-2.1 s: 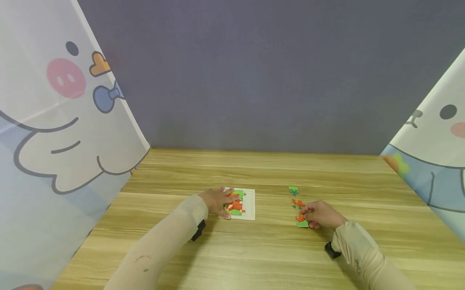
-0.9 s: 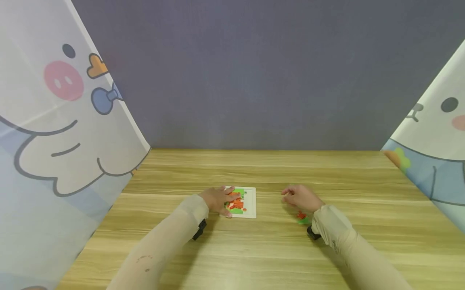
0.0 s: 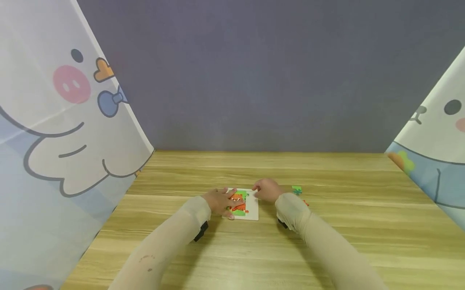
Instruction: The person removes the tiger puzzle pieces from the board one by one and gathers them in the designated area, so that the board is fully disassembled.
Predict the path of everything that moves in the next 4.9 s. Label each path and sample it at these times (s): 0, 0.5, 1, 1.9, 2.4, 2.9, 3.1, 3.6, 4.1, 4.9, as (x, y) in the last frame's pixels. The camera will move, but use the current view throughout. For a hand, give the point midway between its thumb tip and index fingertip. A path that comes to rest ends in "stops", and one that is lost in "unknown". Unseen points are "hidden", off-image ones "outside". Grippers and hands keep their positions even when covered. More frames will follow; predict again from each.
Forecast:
green and orange puzzle edge piece: (242, 193) (242, 193) (242, 193) (241, 193) (242, 192) (248, 190) (252, 189) (260, 189) (268, 190) (289, 192)
right hand: (253, 197) (248, 198) (248, 200) (247, 199) (245, 193) (252, 189) (256, 189) (265, 189) (274, 189) (296, 192)

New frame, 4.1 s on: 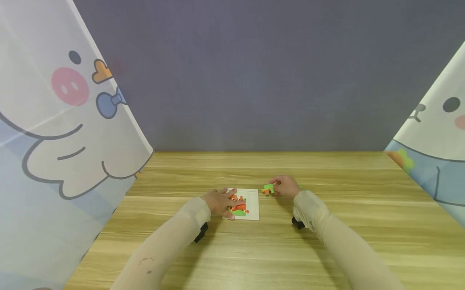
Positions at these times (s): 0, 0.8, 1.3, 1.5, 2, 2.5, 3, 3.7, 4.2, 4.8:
green and orange puzzle edge piece: (268, 189) (289, 192) (301, 189) (306, 188) (315, 188) stops
right hand: (274, 189) (296, 191) (309, 188) (315, 187) (323, 187) (325, 188) (326, 188) (322, 187) (305, 187) (270, 193)

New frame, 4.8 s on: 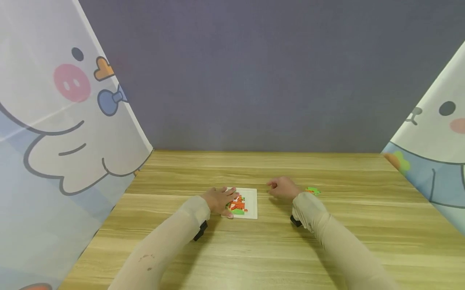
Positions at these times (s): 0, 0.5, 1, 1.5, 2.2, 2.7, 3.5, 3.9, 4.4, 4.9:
orange tiger puzzle piece: (240, 202) (240, 202) (240, 202) (240, 202) (240, 198) (241, 196) (258, 199) (272, 199) (290, 198) (306, 198)
right hand: (269, 192) (249, 198) (243, 204) (239, 205) (240, 201) (240, 200) (257, 197) (272, 196) (291, 195) (310, 194)

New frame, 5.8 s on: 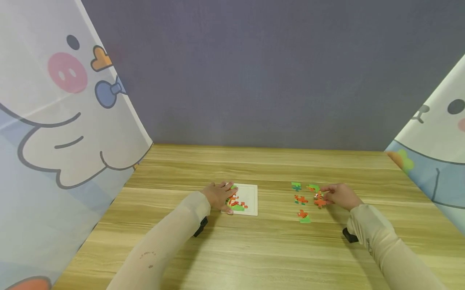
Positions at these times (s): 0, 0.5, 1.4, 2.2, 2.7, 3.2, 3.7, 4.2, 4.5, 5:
right hand: (327, 196) (327, 197) (318, 195) (293, 197) (274, 200) (259, 202) (244, 208) stops

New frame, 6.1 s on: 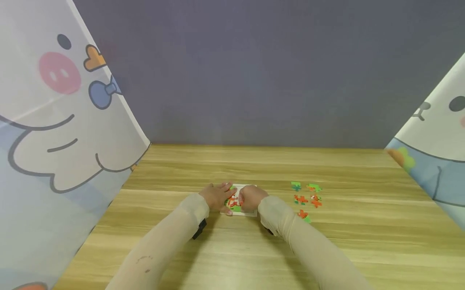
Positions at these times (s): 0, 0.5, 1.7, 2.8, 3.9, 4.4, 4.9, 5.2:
orange puzzle piece with green grass strip: (238, 208) (243, 206) (294, 204) (325, 213) (323, 219) stops
left hand: (234, 205) (233, 205) (228, 217) (230, 213) (229, 217) stops
right hand: (243, 212) (245, 209) (298, 207) (333, 213) (331, 220) (325, 208) (298, 198) (284, 195)

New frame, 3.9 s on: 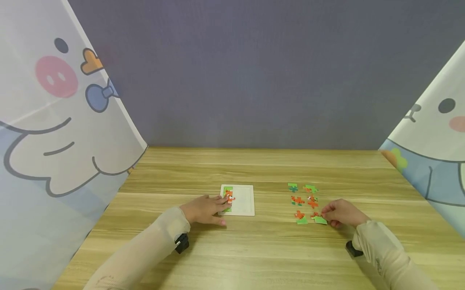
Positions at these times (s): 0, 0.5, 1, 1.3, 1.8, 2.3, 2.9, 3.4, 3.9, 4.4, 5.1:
green and orange puzzle corner piece: (228, 189) (228, 189) (228, 189) (228, 189) (228, 189) (228, 189) (228, 189) (228, 189) (227, 189) (238, 190) (261, 189)
right hand: (327, 220) (321, 208) (295, 199) (280, 196) (263, 199) (246, 197) (231, 199) (231, 199) (230, 198) (242, 194) (264, 193)

